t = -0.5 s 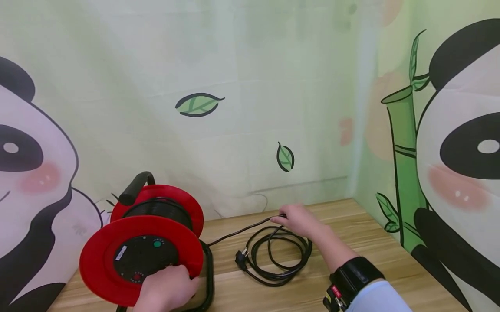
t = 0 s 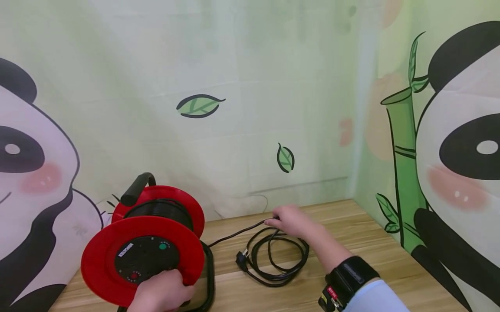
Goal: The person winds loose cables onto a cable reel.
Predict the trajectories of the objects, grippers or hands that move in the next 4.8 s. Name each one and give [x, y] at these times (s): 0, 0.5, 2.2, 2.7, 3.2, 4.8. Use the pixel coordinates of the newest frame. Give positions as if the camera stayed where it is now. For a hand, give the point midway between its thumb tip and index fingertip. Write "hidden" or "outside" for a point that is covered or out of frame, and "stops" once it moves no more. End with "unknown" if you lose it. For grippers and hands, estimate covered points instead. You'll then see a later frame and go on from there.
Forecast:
right hand: [267, 219] [257, 221] [225, 236] [222, 240] [225, 240] [265, 229]

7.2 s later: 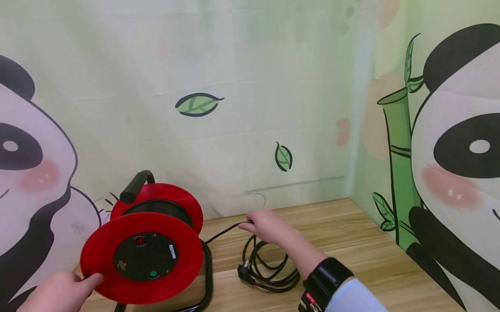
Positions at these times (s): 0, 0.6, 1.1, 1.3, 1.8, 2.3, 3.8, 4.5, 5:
black power cable with plug: [268, 259] [261, 263] [259, 263] [258, 263] [259, 263] [263, 257] [286, 253] [286, 254] [281, 256]
left hand: [107, 278] [113, 246] [112, 242] [111, 242] [111, 244] [109, 246] [109, 247] [107, 237] [127, 230]
right hand: [244, 223] [222, 231] [220, 232] [223, 232] [239, 231] [270, 219] [284, 209] [279, 213] [268, 216]

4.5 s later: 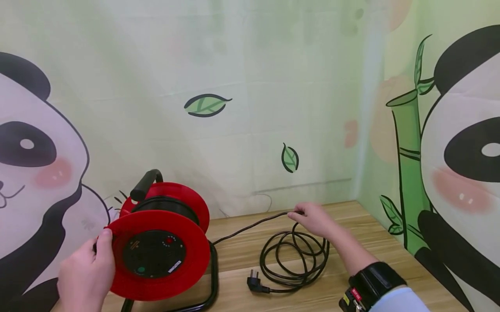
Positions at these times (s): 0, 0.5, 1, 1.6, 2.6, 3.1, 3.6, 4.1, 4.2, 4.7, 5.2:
black power cable with plug: [291, 255] [287, 257] [282, 259] [278, 261] [278, 263] [278, 263] [277, 264] [278, 262] [279, 261] [287, 256] [295, 254]
left hand: [117, 234] [137, 227] [159, 223] [179, 226] [204, 255] stops
right hand: [285, 213] [274, 217] [263, 219] [250, 223] [223, 239] [224, 240] [234, 235] [257, 225] [260, 223] [284, 210] [301, 204]

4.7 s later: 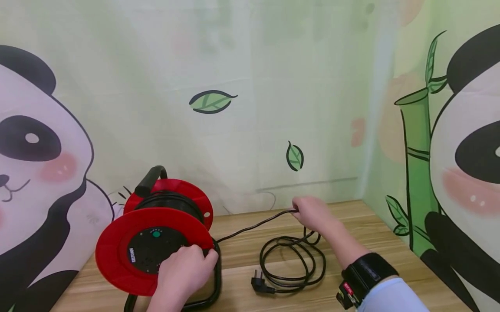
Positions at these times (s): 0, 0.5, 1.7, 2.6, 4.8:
black power cable with plug: [291, 255] [299, 254] [323, 248] [323, 248] [287, 269]
left hand: [208, 255] [207, 256] [208, 259] [208, 258] [146, 282]
right hand: [288, 209] [306, 203] [304, 204] [305, 206] [247, 227]

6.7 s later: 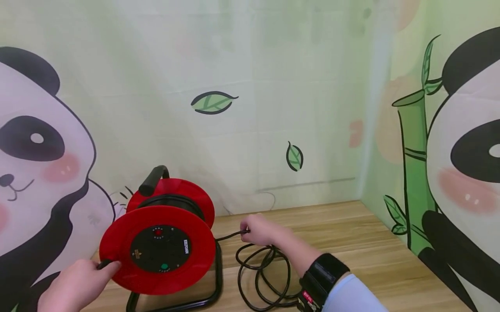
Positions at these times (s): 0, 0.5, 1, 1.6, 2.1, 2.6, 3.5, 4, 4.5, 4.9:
black power cable with plug: [266, 271] [293, 252] [301, 238] [307, 247] [306, 248] [302, 248] [286, 254] [274, 261] [260, 271] [254, 275]
left hand: [125, 265] [126, 263] [126, 263] [124, 264] [124, 258] [125, 243] [141, 225] [165, 220] [194, 229] [201, 235]
right hand: [241, 232] [277, 214] [302, 205] [302, 205] [299, 208] [291, 212] [271, 218] [257, 223] [240, 229] [231, 234]

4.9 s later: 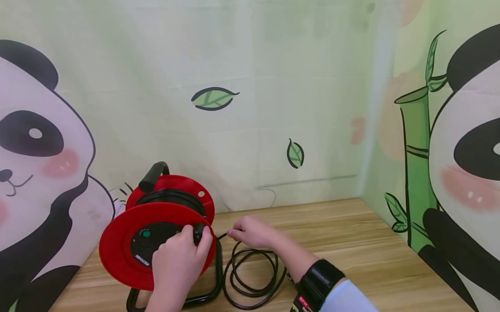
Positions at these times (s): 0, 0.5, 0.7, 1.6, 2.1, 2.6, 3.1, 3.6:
black power cable with plug: [255, 272] [250, 278] [250, 279] [261, 274] [288, 263] [306, 249] [321, 244] [327, 243]
left hand: [201, 232] [210, 249] stops
right hand: [231, 231] [218, 239] [217, 239] [239, 232] [267, 221] [285, 214] [310, 205] [314, 202]

